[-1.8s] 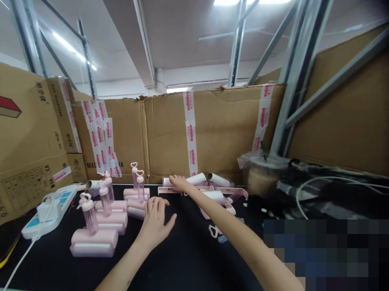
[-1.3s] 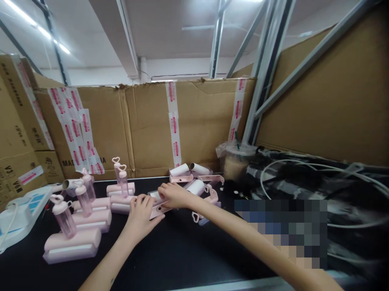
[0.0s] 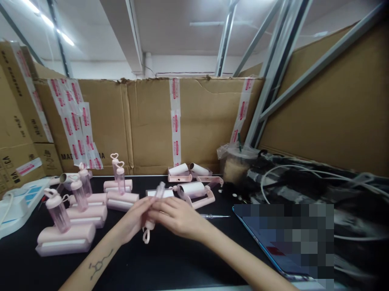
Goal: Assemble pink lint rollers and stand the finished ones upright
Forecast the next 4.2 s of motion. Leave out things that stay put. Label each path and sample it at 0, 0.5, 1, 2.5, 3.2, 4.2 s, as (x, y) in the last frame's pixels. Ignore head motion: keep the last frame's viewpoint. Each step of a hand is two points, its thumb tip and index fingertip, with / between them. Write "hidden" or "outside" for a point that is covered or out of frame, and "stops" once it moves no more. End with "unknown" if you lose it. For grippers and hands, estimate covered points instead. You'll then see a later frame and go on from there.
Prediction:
white lint roll: (164, 194) (164, 194) (164, 194) (160, 199) (161, 196) (145, 186)
pink roller frame: (160, 216) (157, 216) (171, 201) (164, 229) stops
translucent handle with heart loop: (155, 203) (144, 197) (153, 207) (139, 251) stops
translucent roller cover: (163, 204) (163, 204) (163, 204) (163, 204) (164, 202) (171, 201)
left hand: (150, 192)/(158, 201) (148, 193)/(145, 193) (159, 210)/(158, 204) (151, 244)/(141, 235) (147, 192)/(145, 190) (148, 189)/(139, 177)
right hand: (161, 216)/(151, 212) (165, 217)/(163, 214) (172, 196)/(166, 195) (161, 196)/(161, 190) (154, 200)/(148, 195) (161, 192)/(157, 190)

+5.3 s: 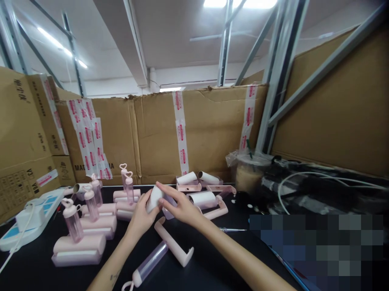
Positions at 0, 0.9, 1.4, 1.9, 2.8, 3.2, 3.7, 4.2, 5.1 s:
white lint roll: (154, 199) (156, 205) (151, 196) (152, 200) (186, 190) (180, 203) (171, 211) (165, 211) (162, 207)
pink roller frame: (173, 243) (173, 243) (173, 243) (173, 243) (171, 225) (175, 217) (170, 225) (166, 225) (163, 220)
translucent handle with heart loop: (149, 264) (149, 264) (149, 264) (149, 264) (151, 254) (164, 250) (162, 257) (159, 259) (164, 256)
round pink end cap: hidden (178, 207) (167, 193) (170, 197) hidden hidden hidden hidden hidden
left hand: (159, 204)/(156, 188) (158, 197)/(149, 194) (148, 191)/(147, 191) (150, 194)/(148, 192) (169, 229)/(162, 203) (175, 223)/(159, 191) (165, 205)/(158, 198) (157, 201)/(157, 201) (154, 200)/(153, 198)
right hand: (162, 202)/(156, 184) (181, 212)/(175, 211) (169, 189)/(168, 186) (170, 192)/(162, 191) (194, 187)/(191, 190) (186, 194)/(188, 200) (175, 209)/(179, 208) (180, 205)/(181, 219) (185, 208)/(177, 196)

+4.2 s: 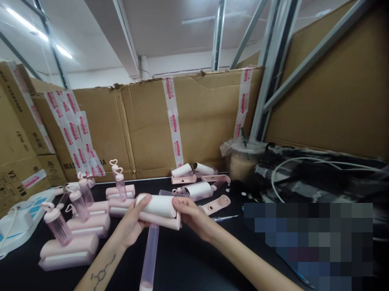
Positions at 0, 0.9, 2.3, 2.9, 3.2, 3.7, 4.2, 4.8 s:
white lint roll: (158, 205) (155, 201) (170, 205) (171, 216) (170, 217) (171, 221) stops
pink roller frame: (158, 220) (155, 215) (165, 195) (169, 207) (168, 207) (168, 214) stops
translucent handle with heart loop: (150, 257) (157, 253) (171, 173) (182, 175) (198, 185) (174, 191) (165, 191) (165, 193)
translucent roller cover: (172, 208) (172, 208) (172, 208) (172, 223) (171, 225) (172, 226) (170, 226) (169, 230)
left hand: (149, 196)/(150, 196) (146, 195)/(145, 193) (174, 226)/(171, 236) (169, 222)/(165, 202) (165, 214)/(164, 203) (165, 214)/(164, 208) (169, 223)/(161, 208) (169, 226)/(163, 203)
right hand: (172, 199)/(174, 212) (178, 202)/(170, 190) (169, 188)/(172, 192) (173, 190)/(172, 189) (183, 184)/(179, 188) (163, 192)/(170, 194) (158, 197)/(166, 201) (161, 207)/(158, 208)

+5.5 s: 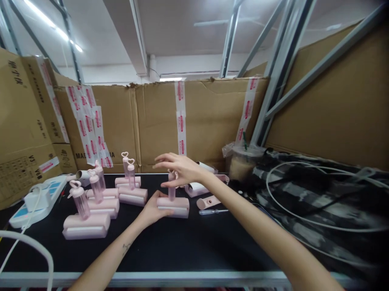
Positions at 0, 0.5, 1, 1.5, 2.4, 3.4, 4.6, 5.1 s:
white lint roll: (173, 209) (173, 209) (173, 210) (171, 209) (162, 175) (146, 175) stops
pink roller frame: (173, 202) (173, 203) (172, 204) (170, 203) (164, 170) (147, 171) stops
translucent handle with heart loop: (172, 185) (172, 187) (172, 187) (173, 184) (172, 155) (145, 159) stops
translucent roller cover: (175, 214) (175, 214) (176, 215) (174, 213) (161, 179) (146, 178) stops
white lint roll: (198, 188) (198, 188) (198, 188) (198, 188) (198, 188) (196, 187) (175, 198) (175, 198)
translucent roller cover: (197, 193) (197, 193) (197, 193) (197, 193) hidden (194, 193) (175, 203) (175, 203)
translucent handle with heart loop: hidden hidden hidden hidden hidden (184, 186) (175, 176) (166, 193)
left hand: (173, 211)/(166, 200) (173, 212)/(166, 200) (174, 213)/(167, 198) (173, 210)/(166, 200) (148, 193)/(147, 186) (166, 209)/(169, 203) (166, 197)/(163, 179) (169, 208)/(161, 201)
right hand: (164, 185)/(159, 170) (164, 175)/(164, 177) (163, 179)/(169, 184) (164, 182)/(170, 187) (164, 180)/(166, 167) (205, 193)/(195, 181) (182, 183)/(181, 177) (185, 198)/(184, 193)

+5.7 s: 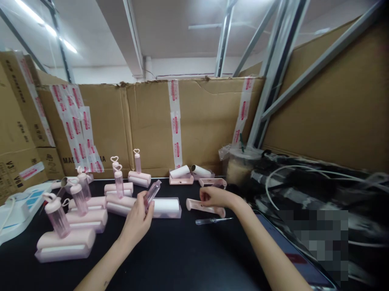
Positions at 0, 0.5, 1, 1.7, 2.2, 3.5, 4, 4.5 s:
white lint roll: (166, 207) (166, 207) (166, 207) (166, 207) (166, 207) (163, 205) (165, 188) (138, 203)
pink roller frame: (205, 207) (186, 210) (182, 190) (172, 198) (173, 199) (172, 249) (161, 250) (161, 250)
translucent handle with heart loop: (151, 194) (160, 201) (160, 201) (158, 206) (158, 209) (156, 241) (146, 238) (146, 238)
left hand: (151, 202)/(149, 193) (157, 209)/(158, 201) (159, 212)/(161, 202) (161, 213)/(161, 201) (160, 212)/(159, 205) (164, 244)/(166, 241) (158, 222)/(155, 212) (135, 191)/(139, 191)
right hand: (205, 205)/(204, 201) (188, 198)/(179, 197) (181, 184)/(177, 173) (172, 194)/(166, 184) (172, 195)/(166, 187) (168, 203)/(165, 195) (174, 187)/(172, 181) (162, 207)/(154, 206)

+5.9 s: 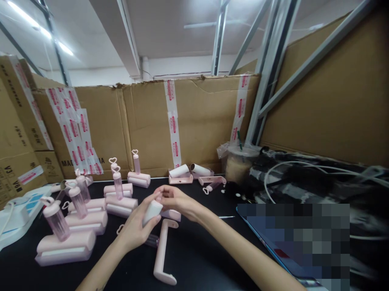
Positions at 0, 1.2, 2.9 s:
white lint roll: (152, 213) (144, 201) (183, 191)
round pink end cap: (174, 215) (153, 204) hidden
left hand: (158, 213)/(156, 193) (135, 189)/(139, 191) unknown
right hand: (159, 195)/(156, 191) (153, 200)/(154, 195) (190, 187)/(177, 184)

